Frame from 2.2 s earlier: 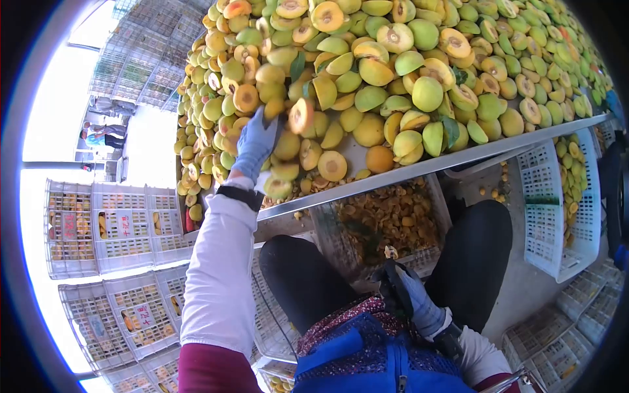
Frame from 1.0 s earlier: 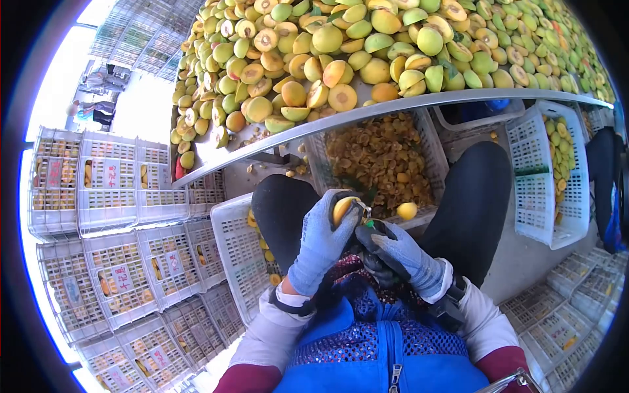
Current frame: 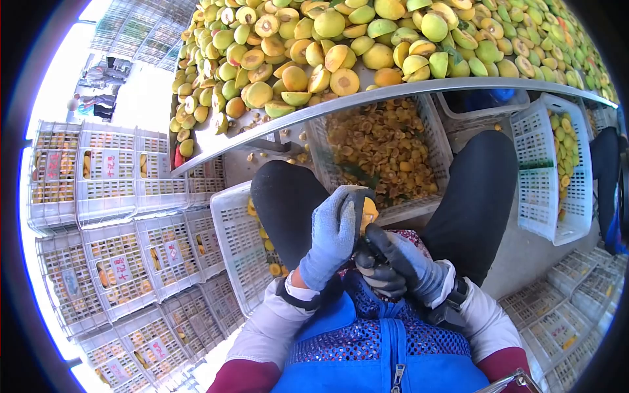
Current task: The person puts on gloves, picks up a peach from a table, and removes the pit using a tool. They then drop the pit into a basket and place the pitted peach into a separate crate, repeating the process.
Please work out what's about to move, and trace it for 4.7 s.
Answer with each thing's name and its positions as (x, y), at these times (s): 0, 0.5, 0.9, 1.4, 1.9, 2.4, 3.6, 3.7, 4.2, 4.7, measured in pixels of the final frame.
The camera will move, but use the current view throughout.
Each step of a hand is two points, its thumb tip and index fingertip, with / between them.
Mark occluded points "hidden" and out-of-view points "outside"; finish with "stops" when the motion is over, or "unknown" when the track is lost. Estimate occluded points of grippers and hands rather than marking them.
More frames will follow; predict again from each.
green-handled pitting tool: (366, 239) (386, 209) (381, 186) (387, 176) (392, 171) (407, 159) (375, 214) (378, 209) (372, 223) (379, 228)
yellow peach half: (344, 82) (344, 82) (344, 82) (358, 80) (354, 84) (364, 84) (363, 197) (367, 194) (368, 204) (373, 207)
left hand: (354, 197)/(366, 194) (236, 189)/(229, 184) (352, 77)/(337, 61) (362, 89)/(345, 68) (361, 87)/(335, 78) (369, 80)/(362, 65) (356, 204)/(356, 178) (363, 202)/(362, 172) (360, 197)/(369, 183) (376, 189)/(386, 181)
right hand: (372, 231)/(358, 259) (394, 197)/(378, 222) (379, 202)/(366, 201) (386, 173)/(374, 188) (394, 170)/(379, 180) (412, 164)/(400, 165) (377, 235)/(368, 217) (381, 229)/(372, 214) (376, 232)/(361, 237) (388, 214)/(377, 250)

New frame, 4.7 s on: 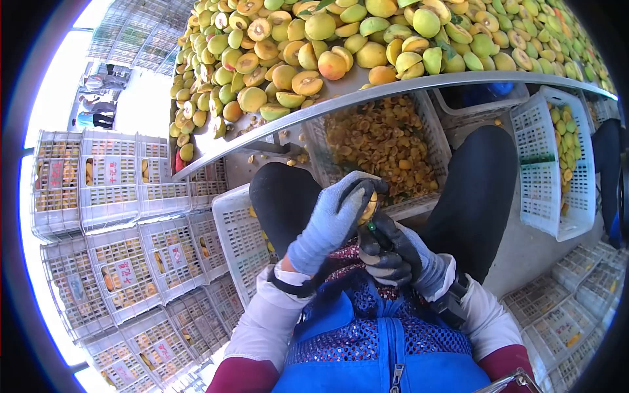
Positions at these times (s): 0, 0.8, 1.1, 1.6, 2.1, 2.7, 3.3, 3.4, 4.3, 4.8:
green-handled pitting tool: (372, 228) (397, 207) (388, 199) (395, 180) (385, 164) (369, 210) (372, 226) (372, 230) (376, 239) (382, 207)
yellow peach half: (367, 207) (319, 215) (252, 203) hidden hidden hidden hidden hidden hidden hidden
yellow-green peach half: (290, 99) (290, 99) (290, 99) (274, 82) (352, 171) (364, 192) (358, 210) (359, 213) (372, 216) (230, 189)
left hand: (368, 190)/(379, 181) (299, 190)/(323, 192) (239, 189)/(246, 184) (310, 93)/(286, 84) (357, 162)/(346, 150) (353, 188)/(359, 179) (341, 197)/(351, 187) (342, 201)/(353, 192) (359, 200)/(373, 197) (228, 188)/(222, 184)
right hand: (382, 214)/(371, 250) (405, 196)/(393, 219) (388, 203)/(375, 211) (394, 185)/(385, 189) (368, 184)/(378, 172) (360, 224)/(369, 207) (370, 244)/(382, 226) (368, 247)/(379, 229) (385, 226)/(382, 261) (393, 200)/(372, 222)

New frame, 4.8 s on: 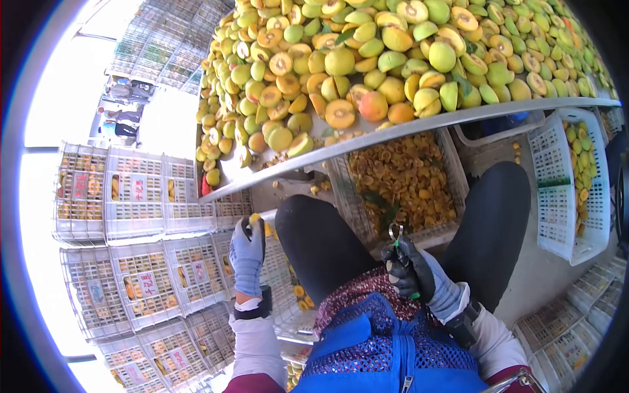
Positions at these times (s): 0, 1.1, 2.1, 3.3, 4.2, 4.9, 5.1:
green-handled pitting tool: (397, 246) (415, 204) (387, 269) (391, 271) (393, 266) stops
pale green peach half: (300, 145) (387, 217) (379, 257) (383, 256) (384, 251) (389, 248) (390, 251)
left hand: (254, 220)/(249, 215) (385, 235)/(376, 191) (369, 245)/(378, 239) (380, 243)/(381, 242) (376, 240)/(380, 233) (384, 237)/(387, 232) (390, 238)/(392, 237)
right hand: (407, 239)/(387, 260) (405, 222)/(398, 212) (382, 288)/(393, 267) (390, 285)/(389, 274) (388, 282)/(396, 263) (392, 276)/(385, 272) (392, 273)/(388, 271)

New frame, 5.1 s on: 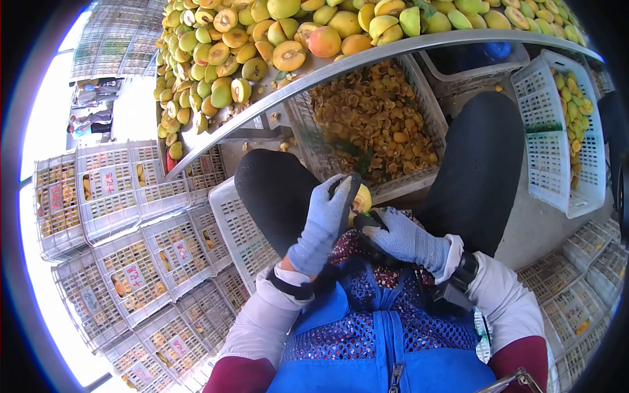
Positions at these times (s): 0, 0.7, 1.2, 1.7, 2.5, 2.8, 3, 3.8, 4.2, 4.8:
green-handled pitting tool: (364, 216) (369, 216) (380, 210) (379, 185) (387, 143) (373, 147) (362, 172) (350, 226) (354, 222) (358, 221)
pale green peach half: (360, 199) (361, 188) (375, 186) (249, 203) hidden hidden hidden hidden hidden hidden
yellow peach half: (241, 90) (241, 90) (241, 90) (241, 90) (288, 101) (339, 155) (328, 173) (338, 211) (340, 205) (348, 203)
left hand: (355, 182)/(359, 182) (361, 176)/(366, 164) (356, 164)/(379, 167) (232, 192)/(243, 180) (296, 110)/(286, 81) (325, 133)/(342, 125) (305, 151)/(333, 149) (323, 196)/(329, 190) (324, 194)/(333, 181) (337, 193)/(345, 183)
right hand: (362, 225)/(359, 222) (375, 201)/(371, 240) (388, 196)/(382, 238) (381, 181)/(365, 202) (383, 161)/(377, 153) (359, 164)/(355, 154) (354, 193)/(362, 175) (347, 243)/(350, 220) (346, 244)/(352, 217) (354, 244)/(354, 212)

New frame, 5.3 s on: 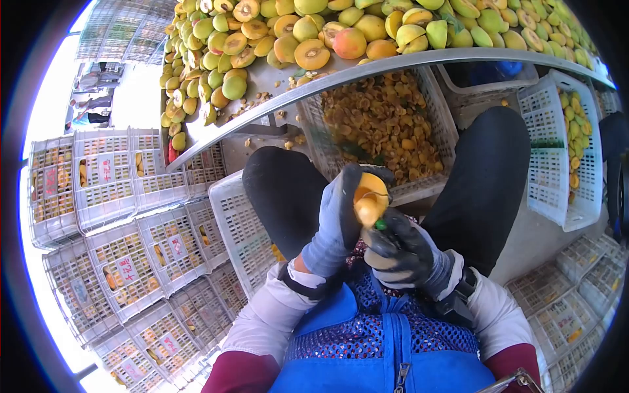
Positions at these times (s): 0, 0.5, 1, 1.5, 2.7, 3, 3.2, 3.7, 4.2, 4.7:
green-handled pitting tool: (379, 225) (389, 189) (398, 158) (366, 176) (369, 220) (368, 222) (362, 223) (371, 220) (373, 238) (407, 190)
green-skinned peach half: (234, 87) (234, 87) (237, 75) (347, 161) (357, 205) (361, 206) (364, 198) (370, 196) (368, 207) (325, 206)
left hand: (358, 171)/(383, 177) (221, 180)/(219, 176) (249, 71)/(231, 68) (329, 136)/(352, 135) (339, 187)/(354, 179) (355, 193)/(360, 182) (361, 187)/(364, 173) (362, 178)/(372, 170) (371, 187)/(385, 196) (309, 183)/(325, 175)
right hand: (396, 209)/(392, 252) (397, 178)/(385, 205) (398, 159)/(386, 175) (366, 197)/(369, 171) (362, 242)/(367, 216) (367, 243)/(365, 215) (371, 232)/(360, 231) (384, 206)/(381, 244) (384, 219)/(379, 258) (418, 181)/(398, 204)

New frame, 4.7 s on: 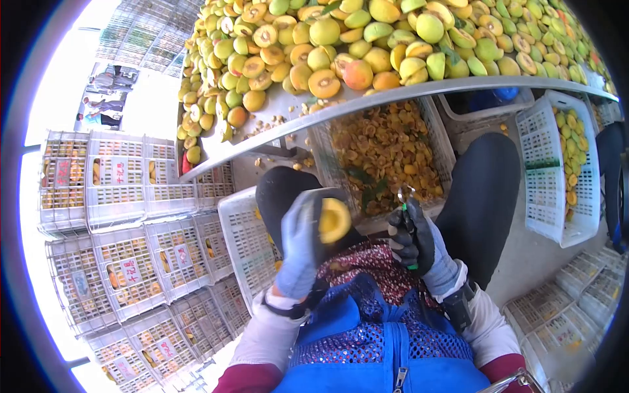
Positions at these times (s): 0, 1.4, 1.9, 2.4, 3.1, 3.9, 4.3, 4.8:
green-handled pitting tool: (405, 209) (378, 201) (379, 224) (379, 233) (382, 234) (378, 235) (395, 232) (397, 226)
orange-yellow peach half: (255, 100) (368, 177) (381, 205) (366, 220) (371, 221) (381, 215) (397, 210) (345, 203)
peach pit: hidden (370, 185) (368, 204) (365, 223) (371, 225) (384, 219) (390, 216) (392, 208)
left hand: (320, 199)/(333, 193) (343, 162)/(363, 157) (368, 203)/(375, 192) (344, 198)/(362, 195) (359, 204)/(365, 197) (371, 206)/(376, 197) (391, 189)/(402, 192) (327, 178)/(346, 180)
right hand: (415, 201)/(397, 221) (375, 217)/(384, 199) (373, 236)/(382, 213) (374, 251)/(387, 224) (372, 251)/(383, 230) (384, 241)/(371, 249) (406, 219)/(402, 249) (401, 214)/(390, 229)

